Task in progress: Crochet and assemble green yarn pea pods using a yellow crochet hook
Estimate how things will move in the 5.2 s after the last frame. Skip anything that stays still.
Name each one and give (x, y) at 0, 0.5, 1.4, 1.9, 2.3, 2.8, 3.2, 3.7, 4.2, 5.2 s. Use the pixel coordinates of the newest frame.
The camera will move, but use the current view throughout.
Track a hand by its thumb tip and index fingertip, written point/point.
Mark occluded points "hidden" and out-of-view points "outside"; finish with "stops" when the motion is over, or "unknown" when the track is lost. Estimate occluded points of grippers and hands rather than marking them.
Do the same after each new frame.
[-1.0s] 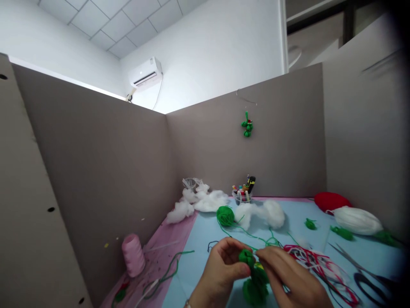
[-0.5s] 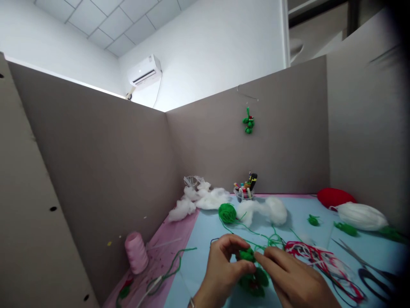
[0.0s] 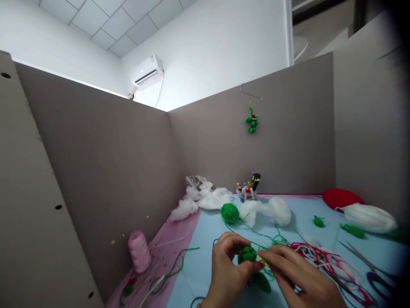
single green crocheted pod: (249, 254) (250, 258) (249, 256) (251, 260) (257, 262) (257, 263) (261, 269) (260, 265) stops
metal yarn needle: hidden hidden hidden hidden (275, 254) (281, 248) (289, 246) (298, 243) (290, 248) (286, 252)
left hand: (260, 269)/(250, 248) (255, 272)/(255, 256) (264, 272)/(252, 252) (261, 276)/(258, 253) (277, 288)/(259, 256) (281, 292)/(260, 256) (275, 292)/(266, 263) (277, 288)/(258, 257) (283, 291)/(256, 258) (275, 284)/(256, 257)
right hand: (277, 265)/(262, 256) (279, 271)/(258, 261) (279, 269)/(258, 257) (283, 256)/(272, 257) (277, 242)/(278, 255) (280, 239)/(284, 250) (270, 264)/(269, 268) (280, 245)/(281, 251) (275, 249)/(274, 256) (272, 259)/(269, 261)

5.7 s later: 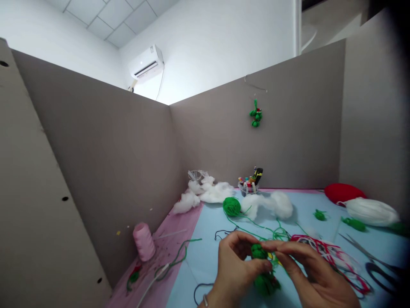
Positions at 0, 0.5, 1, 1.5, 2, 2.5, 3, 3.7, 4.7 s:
single green crocheted pod: (258, 252) (258, 254) (258, 252) (259, 257) (259, 254) (263, 257) (262, 257) (263, 259) (260, 258)
left hand: (278, 272)/(256, 245) (277, 272)/(257, 247) (276, 272)/(257, 246) (269, 273)/(260, 250) (273, 271)/(258, 246) (280, 279)/(261, 251) (278, 274)/(262, 249) (281, 276)/(264, 252) (266, 270)/(260, 253)
right hand: (277, 254)/(274, 253) (274, 252)/(268, 253) (278, 250)/(273, 250) (273, 256)/(267, 255) (275, 248)/(271, 250) (275, 252)/(270, 257) (275, 245)/(273, 251) (277, 248)/(274, 252) (259, 243)/(266, 259)

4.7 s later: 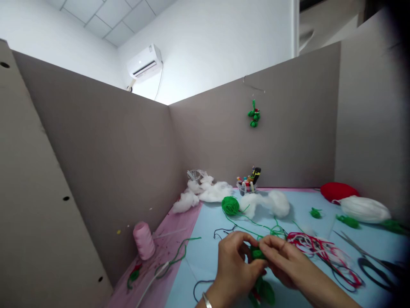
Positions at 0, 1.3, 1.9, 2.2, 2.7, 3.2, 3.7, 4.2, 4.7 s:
single green crocheted pod: (258, 254) (264, 249) (261, 243) (256, 242) (263, 258) (265, 244) (259, 250) stops
left hand: (264, 266)/(257, 249) (249, 262)/(258, 256) (266, 259)/(258, 237) (264, 248)/(258, 241) (271, 265)/(268, 259) (275, 266)/(258, 237) (264, 259)/(259, 252) (259, 250)/(256, 240) (256, 242)/(251, 247)
right hand: (257, 240)/(264, 255) (261, 256)/(256, 246) (263, 252)/(259, 237) (261, 252)/(254, 240) (269, 264)/(265, 261) (271, 255)/(266, 244) (266, 257)/(258, 251) (268, 251)/(263, 248) (271, 256)/(265, 247)

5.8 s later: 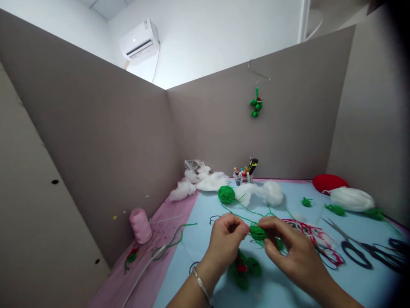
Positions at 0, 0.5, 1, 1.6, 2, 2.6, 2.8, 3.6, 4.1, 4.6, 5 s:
single green crocheted pod: (258, 233) (254, 232) (215, 207) (213, 220) (232, 240) (237, 238) (238, 237) (243, 251) (231, 244) (233, 244) hidden
yellow crochet hook: hidden hidden (259, 236) (259, 236) (278, 226) (283, 205) (278, 216) (275, 228) (256, 221) (258, 222) (263, 228)
small unfinished green crochet piece: hidden hidden (274, 242) (274, 242) (289, 231) (301, 212) (297, 219) (293, 224) (283, 210) (278, 216) (294, 210)
left hand: (249, 228)/(246, 232) (254, 227)/(246, 227) (209, 204)/(209, 207) (212, 208)/(211, 210) (261, 258)/(253, 247) (286, 298)/(277, 288) (259, 236)/(258, 241) (259, 230)/(258, 242) (251, 232)/(247, 238) (254, 232)/(249, 239) (258, 239)/(252, 244)
right hand: (267, 238)/(260, 230) (261, 237)/(255, 230) (297, 272)/(294, 282) (295, 250)/(284, 253) (305, 236)/(300, 240) (308, 205)/(309, 210) (298, 211)/(301, 215) (292, 211)/(294, 215) (311, 209)/(306, 209) (270, 224)/(267, 217) (286, 207)/(280, 207)

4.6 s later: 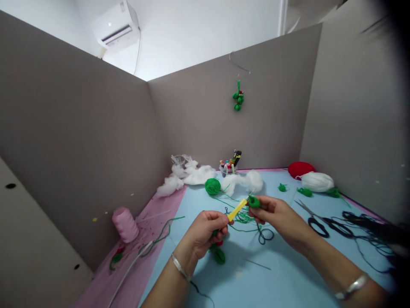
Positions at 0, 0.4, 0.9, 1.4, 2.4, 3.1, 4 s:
green and red crocheted pod cluster: (217, 252) (217, 252) (217, 252) (217, 252) (217, 252) (219, 250) (221, 240)
yellow crochet hook: (238, 210) (242, 215) (242, 211) (241, 210) (218, 207) (243, 216) (239, 220)
small unfinished green crochet piece: (254, 202) (267, 195) (258, 204) (258, 205) hidden (306, 230) (306, 230)
left hand: (234, 219)/(230, 226) (237, 225)/(233, 231) (234, 219)/(228, 221) (235, 224)/(230, 226) (207, 214)/(215, 216) (215, 227)/(215, 231) (223, 214)/(215, 223)
right hand: (248, 210)/(246, 204) (262, 193)/(258, 195) (256, 204)/(250, 199) (255, 203)/(254, 206) (287, 201)/(287, 207) (243, 219)/(237, 222) (230, 232)/(231, 236)

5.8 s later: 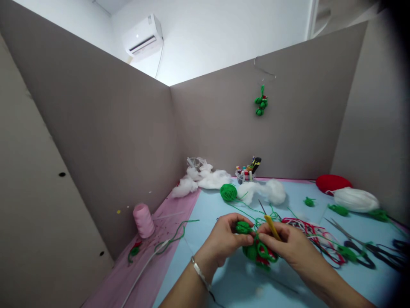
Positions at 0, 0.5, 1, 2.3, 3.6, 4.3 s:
single green crocheted pod: (243, 228) (248, 230) (250, 233) (251, 233) (251, 235) (254, 238)
green and red crocheted pod cluster: (259, 251) (257, 253) (259, 261) (260, 265) (259, 268) (260, 269)
left hand: (263, 244)/(253, 227) (270, 246)/(262, 230) (270, 250)/(264, 237) (267, 249)/(263, 239) (268, 255)/(261, 246) (273, 259)/(262, 250)
right hand: (257, 234)/(258, 237) (258, 236)/(255, 234) (260, 230)/(260, 236) (261, 232)/(261, 235) (262, 238)/(262, 238) (266, 239)/(268, 243)

